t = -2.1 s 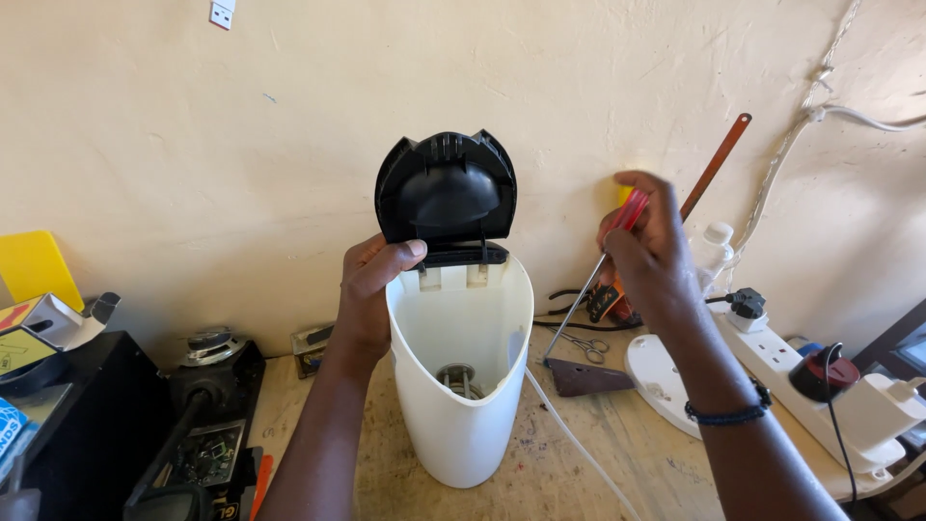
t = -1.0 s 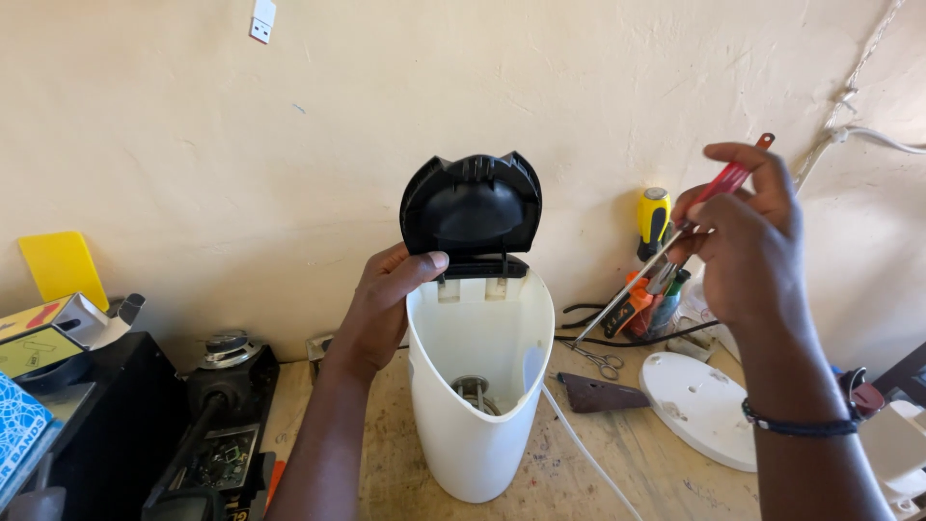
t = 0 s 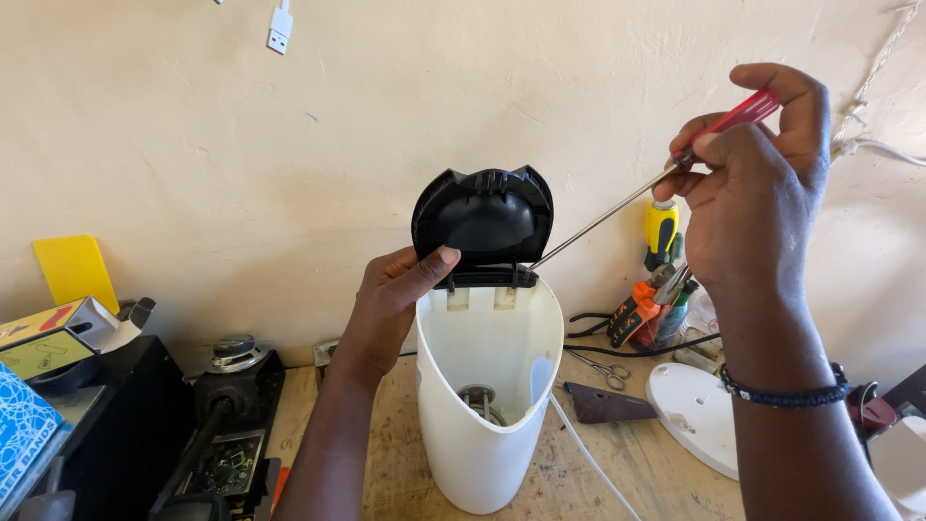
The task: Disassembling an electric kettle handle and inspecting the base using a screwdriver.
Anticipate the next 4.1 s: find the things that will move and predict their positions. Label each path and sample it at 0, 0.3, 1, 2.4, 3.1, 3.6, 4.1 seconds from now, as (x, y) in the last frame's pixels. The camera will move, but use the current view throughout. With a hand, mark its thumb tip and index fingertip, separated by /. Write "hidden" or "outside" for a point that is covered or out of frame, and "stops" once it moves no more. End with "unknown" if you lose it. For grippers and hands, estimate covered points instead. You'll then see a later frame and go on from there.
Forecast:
white electric kettle with black lid: (483, 379) (484, 377) (484, 378) (505, 397) (526, 381) (522, 389) (523, 391)
red-handled screwdriver: (667, 172) (663, 174) (665, 171) (668, 280) (681, 291) (681, 298) (680, 303)
left hand: (454, 251)/(451, 280) (455, 250)/(440, 286) (456, 249)/(448, 283) (546, 272)/(526, 303) (572, 278)/(546, 301) stops
right hand: (710, 152)/(736, 81) (705, 156)/(731, 83) (711, 150)/(730, 74) (710, 260)/(731, 222) (720, 264)/(732, 260) (735, 270)/(738, 257) (734, 280)/(740, 266)

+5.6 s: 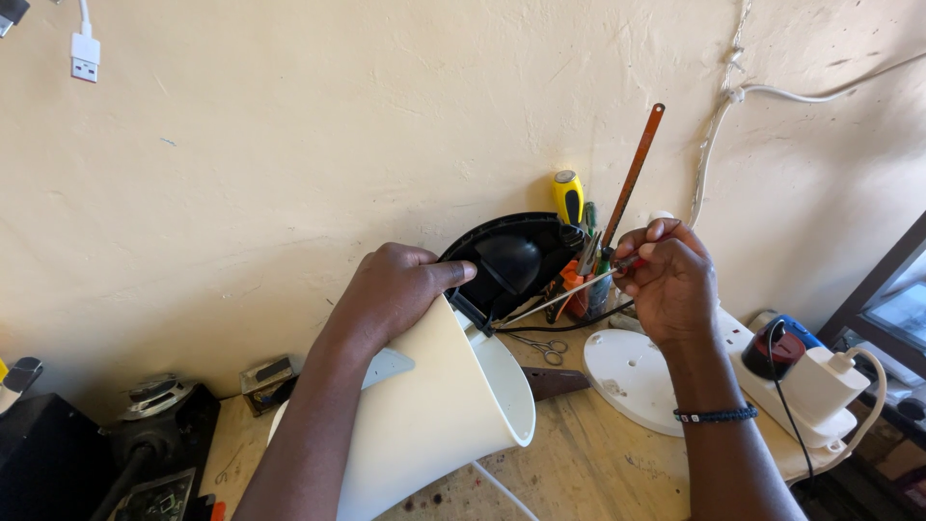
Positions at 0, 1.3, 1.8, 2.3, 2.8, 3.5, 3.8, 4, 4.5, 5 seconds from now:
left hand: (461, 272)/(447, 299) (463, 272)/(449, 298) (464, 273)/(450, 300) (470, 272)/(455, 301) (465, 270)/(448, 299) (471, 275)/(454, 302) (481, 275)/(425, 291) stops
right hand: (647, 254)/(652, 233) (640, 231)/(636, 213) (641, 231)/(628, 201) (635, 221)/(628, 215) (640, 230)/(635, 217) (644, 228)/(639, 218) (628, 237)/(634, 220) (619, 237)/(633, 205) (607, 223)/(617, 220) (623, 240)/(613, 217)

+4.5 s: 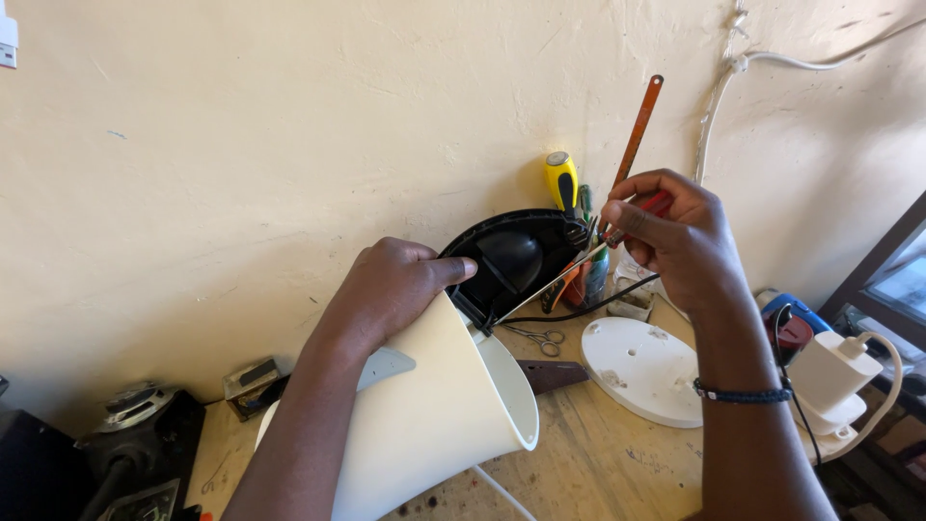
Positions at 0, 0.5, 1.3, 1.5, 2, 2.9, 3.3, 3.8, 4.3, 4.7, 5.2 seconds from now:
white electric kettle with black lid: (431, 395) (429, 394) (421, 392) (421, 393) (416, 393) (420, 392) (416, 389) (422, 393) (417, 389) (395, 386) (401, 385)
red-handled screwdriver: (592, 252) (590, 255) (587, 256) (582, 254) (584, 262) (585, 259) (578, 256) (584, 256) (584, 248) (566, 298) (561, 303)
left hand: (470, 270)/(406, 289) (467, 269)/(403, 290) (457, 262)/(406, 296) (457, 263)/(398, 292) (452, 264)/(393, 293) (454, 263)/(393, 292) (449, 260)/(389, 287) (455, 263)/(396, 290) (446, 265)/(434, 295) (416, 259)/(406, 293) (418, 255)/(405, 291)
right hand: (604, 210)/(615, 205) (622, 227)/(610, 203) (618, 227)/(598, 207) (611, 228)/(597, 197) (609, 211)/(602, 213) (606, 213)/(597, 213) (613, 238)/(592, 206) (604, 210)/(594, 209) (608, 215)/(615, 186) (568, 271)/(570, 259) (560, 274)/(564, 264)

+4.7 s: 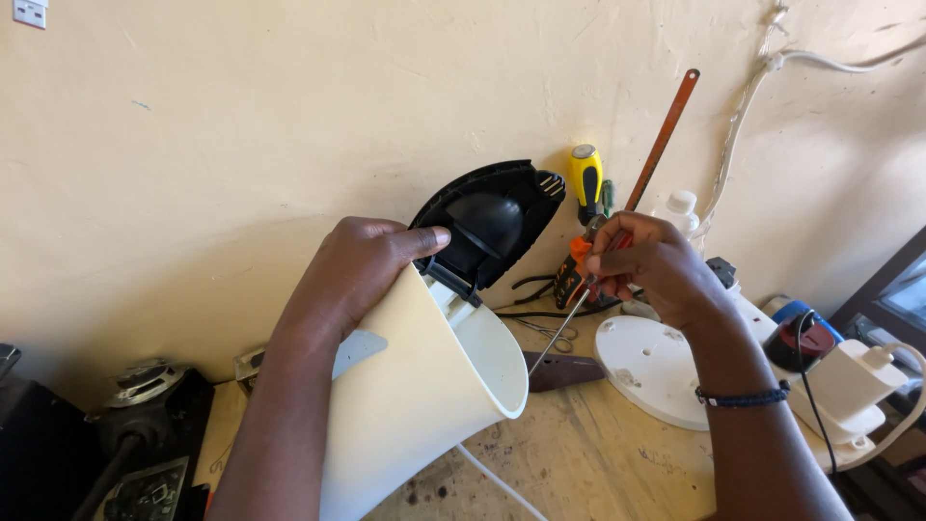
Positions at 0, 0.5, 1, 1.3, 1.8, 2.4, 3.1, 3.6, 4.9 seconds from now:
white electric kettle with black lid: (415, 373) (420, 373) (428, 374) (434, 375) (427, 371) (428, 363) stops
red-handled screwdriver: (586, 294) (581, 299) (607, 293) (657, 257) (586, 219) (574, 216) (580, 216) stops
left hand: (442, 246)/(429, 280) (443, 243)/(427, 279) (456, 245)/(439, 281) (464, 241)/(408, 275) (454, 237)/(441, 270) (419, 174)/(438, 256) (415, 176)/(440, 260) (415, 178)/(437, 258) (424, 188)/(440, 257)
right hand: (590, 267)/(592, 254) (582, 269)/(586, 259) (624, 245)/(629, 231) (696, 213)/(711, 199) (651, 185)/(661, 178) (633, 191)/(644, 185) (635, 195)/(652, 189) stops

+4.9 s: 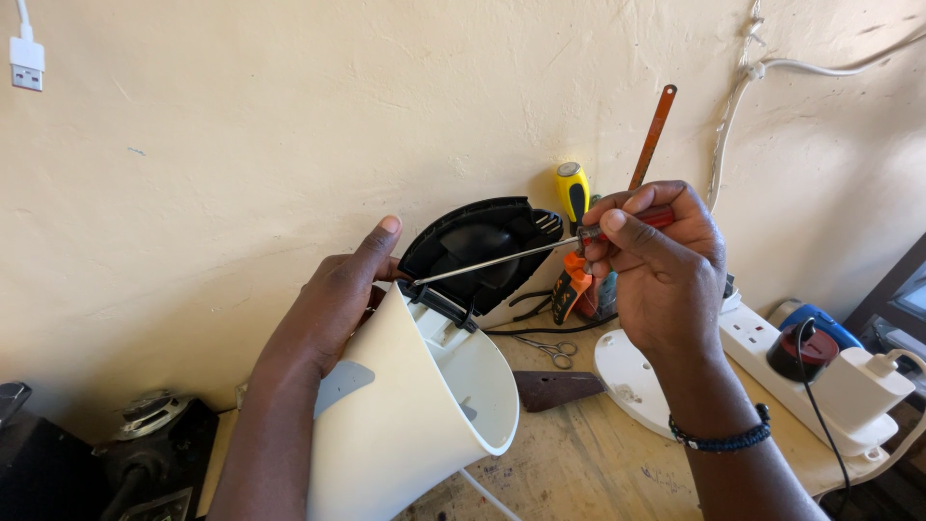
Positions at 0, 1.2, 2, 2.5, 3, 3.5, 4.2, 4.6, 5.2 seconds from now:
white electric kettle with black lid: (409, 392) (427, 395) (425, 392) (429, 396) (433, 393) (437, 394) (422, 391) stops
red-handled screwdriver: (560, 243) (537, 192) (528, 202) (535, 208) (536, 197) (540, 202) (521, 206) (516, 204) (512, 205)
left hand: (401, 220)/(425, 283) (448, 240)/(372, 282) (412, 238)/(398, 304) (418, 247)/(402, 306) (420, 251)/(398, 300) (424, 258)/(418, 307) (404, 257)/(373, 292) (410, 252)/(387, 298) (399, 260)/(376, 293)
right hand: (611, 221)/(629, 211) (570, 140)/(554, 135) (575, 165)/(548, 143) (563, 138)/(549, 136) (571, 165)/(551, 130) (558, 129)/(543, 119) (548, 139)/(538, 139) (545, 133)/(538, 139) (552, 155)/(538, 142)

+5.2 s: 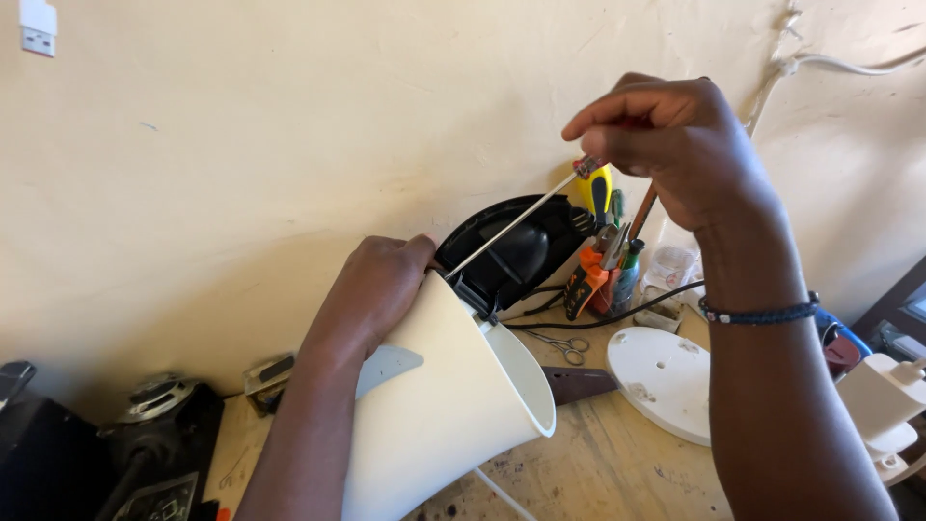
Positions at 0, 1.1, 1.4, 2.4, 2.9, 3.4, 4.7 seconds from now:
white electric kettle with black lid: (443, 382) (364, 391) (371, 390) (316, 414) (344, 395) (341, 404) (322, 417)
red-handled screwdriver: (548, 195) (508, 377) (501, 469) stops
left hand: (421, 249)/(398, 282) (283, 303)/(319, 265) (297, 300)/(333, 263) (251, 316)/(297, 248) (168, 321)/(199, 314) (359, 361)/(353, 355) (376, 377)/(376, 377)
right hand: (585, 145)/(571, 131) (517, 378)/(507, 365) (437, 284)/(422, 284) (377, 346)/(363, 300) (409, 318)/(415, 297) (388, 317)/(418, 322) (473, 391)/(446, 353)

